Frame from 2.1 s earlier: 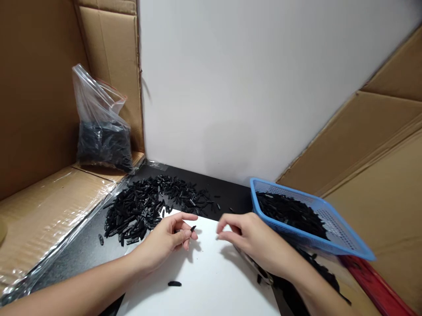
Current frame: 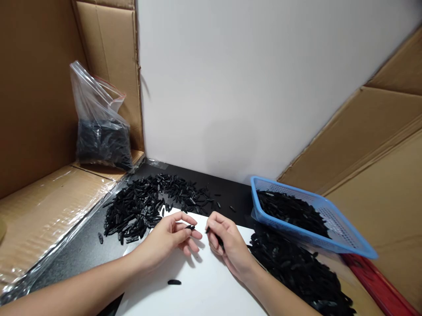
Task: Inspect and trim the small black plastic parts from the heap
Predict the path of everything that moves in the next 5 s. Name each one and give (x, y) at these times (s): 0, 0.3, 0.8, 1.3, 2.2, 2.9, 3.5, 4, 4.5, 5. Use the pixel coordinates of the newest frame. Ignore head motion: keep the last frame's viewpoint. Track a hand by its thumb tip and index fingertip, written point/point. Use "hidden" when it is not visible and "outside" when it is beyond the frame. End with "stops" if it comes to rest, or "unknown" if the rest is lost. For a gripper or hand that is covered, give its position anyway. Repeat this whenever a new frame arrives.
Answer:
small black plastic part: (174, 282) (174, 282) (174, 282) (174, 282) (174, 282) (174, 282) (172, 287) (198, 228) (197, 226) hidden
few small black plastic parts: (191, 227) (194, 231) (197, 228) (196, 225) (197, 225) (202, 233) hidden hidden hidden hidden
handful of black plastic parts: hidden hidden hidden hidden hidden hidden hidden hidden (172, 213) (184, 221)
left hand: (201, 227)/(195, 225) (203, 232)/(198, 223) (199, 223)/(190, 229) (200, 226)/(193, 222) (198, 232)/(192, 228) (192, 220)/(185, 234) (158, 225)/(156, 205) (157, 199)/(161, 204) (187, 212)/(183, 216) (196, 225)/(192, 220)
right hand: (207, 217)/(211, 231) (200, 223)/(199, 228) (200, 224)/(201, 230) (201, 224)/(201, 226) (203, 223)/(202, 224) (200, 225)/(201, 229) (177, 288)/(173, 294) (198, 223)/(202, 231) (199, 223)/(200, 224) (199, 227)/(199, 228)

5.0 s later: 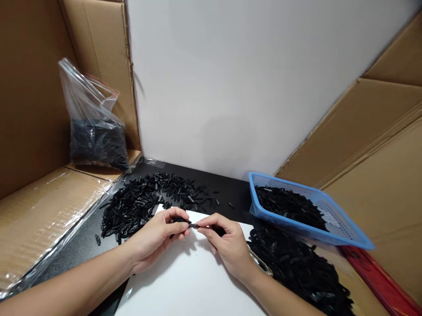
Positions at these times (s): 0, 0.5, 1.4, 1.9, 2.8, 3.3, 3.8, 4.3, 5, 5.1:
handful of black plastic parts: (181, 220) (179, 224) (179, 226) (178, 225) (178, 227) (180, 228) (176, 224) (184, 227) (189, 229) (191, 228)
left hand: (193, 224)/(190, 219) (194, 223)/(194, 221) (196, 226)/(190, 229) (194, 226)/(188, 226) (195, 223)/(196, 222) (198, 228)/(193, 226) (194, 218)/(189, 229) (195, 221)/(194, 220) (196, 223)/(188, 233) (195, 220)/(191, 230)
right hand: (196, 226)/(197, 227) (199, 223)/(199, 226) (201, 219)/(205, 225) (203, 219)/(203, 222) (200, 220)/(206, 230) (208, 217)/(208, 224) (199, 224)/(197, 224) (201, 221)/(204, 227) (196, 229)/(194, 227) (197, 227)/(195, 227)

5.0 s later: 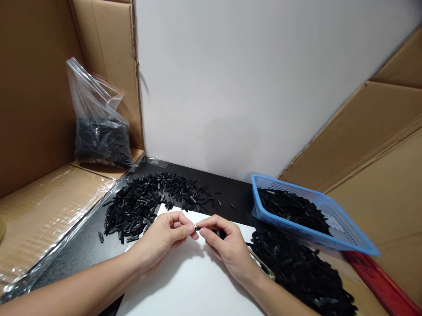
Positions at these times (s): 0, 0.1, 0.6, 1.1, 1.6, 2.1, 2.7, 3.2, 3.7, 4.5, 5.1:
handful of black plastic parts: (193, 228) (194, 227) (182, 237) (182, 236) (187, 225) (193, 228) (182, 235) (192, 226) (195, 226) (182, 241) (185, 232)
left hand: (199, 223)/(191, 233) (198, 220)/(194, 229) (199, 222)/(198, 225) (197, 222)/(201, 221) (200, 222)/(191, 228) (198, 216)/(189, 228) (196, 217)/(195, 220) (200, 219)/(192, 229) (198, 218)/(193, 233) (195, 227)/(196, 227) (202, 231)/(190, 225)
right hand: (199, 228)/(197, 227) (200, 227)/(198, 227) (205, 221)/(206, 227) (210, 215)/(213, 227) (196, 231)/(194, 229) (199, 228)/(196, 229) (204, 220)/(209, 233) (218, 211)/(218, 226) (199, 230)/(194, 224) (205, 215)/(209, 226) (207, 216)/(209, 225)

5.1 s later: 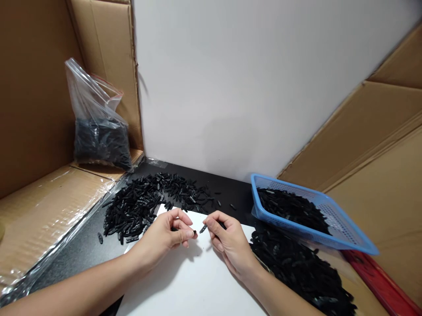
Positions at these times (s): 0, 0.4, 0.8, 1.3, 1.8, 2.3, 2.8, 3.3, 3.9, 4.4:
handful of black plastic parts: (185, 233) (183, 231) (188, 231) (181, 230) (186, 235) (191, 228) (193, 232) (195, 233) (195, 238) (194, 239)
bunch of black plastic parts: (221, 225) (219, 231) (219, 235) (222, 229) (223, 226) (222, 225) (222, 226) stops
left hand: (201, 231)/(190, 225) (201, 233)/(191, 229) (199, 231)/(195, 226) (194, 218)/(191, 218) (199, 228)/(195, 228) (199, 221)/(194, 226) (203, 225)/(197, 230) (202, 224)/(197, 234) (205, 225)/(198, 240) (204, 226)/(198, 236)
right hand: (206, 216)/(209, 225) (202, 228)/(202, 225) (198, 231)/(195, 230) (204, 223)/(198, 224) (206, 219)/(201, 222) (207, 218)/(200, 219) (206, 219)/(199, 218) (203, 223)/(196, 224) stops

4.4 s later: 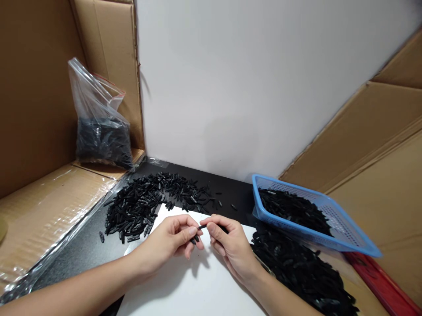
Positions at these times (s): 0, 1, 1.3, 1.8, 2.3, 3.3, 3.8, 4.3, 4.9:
handful of black plastic parts: (195, 239) (196, 225) (196, 224) (188, 221) (193, 225) (199, 227) (200, 227) (204, 226) (191, 228)
bunch of black plastic parts: (223, 229) (235, 232) (220, 230) (225, 228) (225, 228) (229, 239) (224, 236) (226, 228) (223, 233)
left hand: (206, 226)/(199, 236) (203, 224)/(194, 225) (202, 223)/(195, 225) (195, 223)/(196, 220) (200, 220)/(196, 225) (203, 225)/(196, 223) (201, 227)/(196, 228) (193, 240)/(199, 225) (204, 228)/(201, 223)
right hand: (205, 222)/(199, 224) (215, 225)/(211, 221) (200, 224)/(197, 224) (206, 224)/(204, 221) (206, 223)/(205, 221) (222, 219)/(223, 230) (203, 230)/(200, 227) (210, 219)/(207, 225) (204, 225)/(203, 226)

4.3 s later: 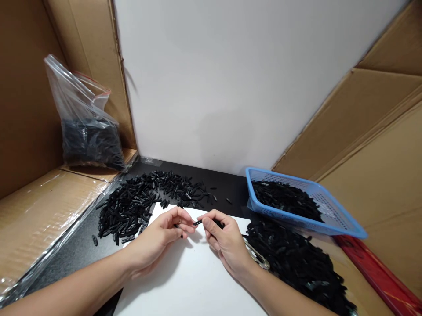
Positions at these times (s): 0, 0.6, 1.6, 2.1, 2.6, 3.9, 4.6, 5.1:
handful of black plastic parts: (196, 223) (184, 226) (190, 223) (187, 228) (187, 228) hidden hidden hidden
small black plastic part: hidden hidden hidden hidden hidden (199, 225) (191, 226) (190, 224)
left hand: (186, 238)/(191, 222) (196, 225)/(194, 220) (192, 228)/(186, 223) (189, 225)/(190, 223) (189, 223)/(191, 222) (178, 221)/(178, 227) (192, 223)/(189, 221) (176, 222)/(184, 229)
right hand: (201, 216)/(200, 222) (196, 222)/(196, 223) (198, 221)/(194, 221) (197, 220)/(193, 219) (282, 241)/(274, 240) (202, 218)/(201, 224) (194, 224)/(188, 221) (194, 223)/(190, 221)

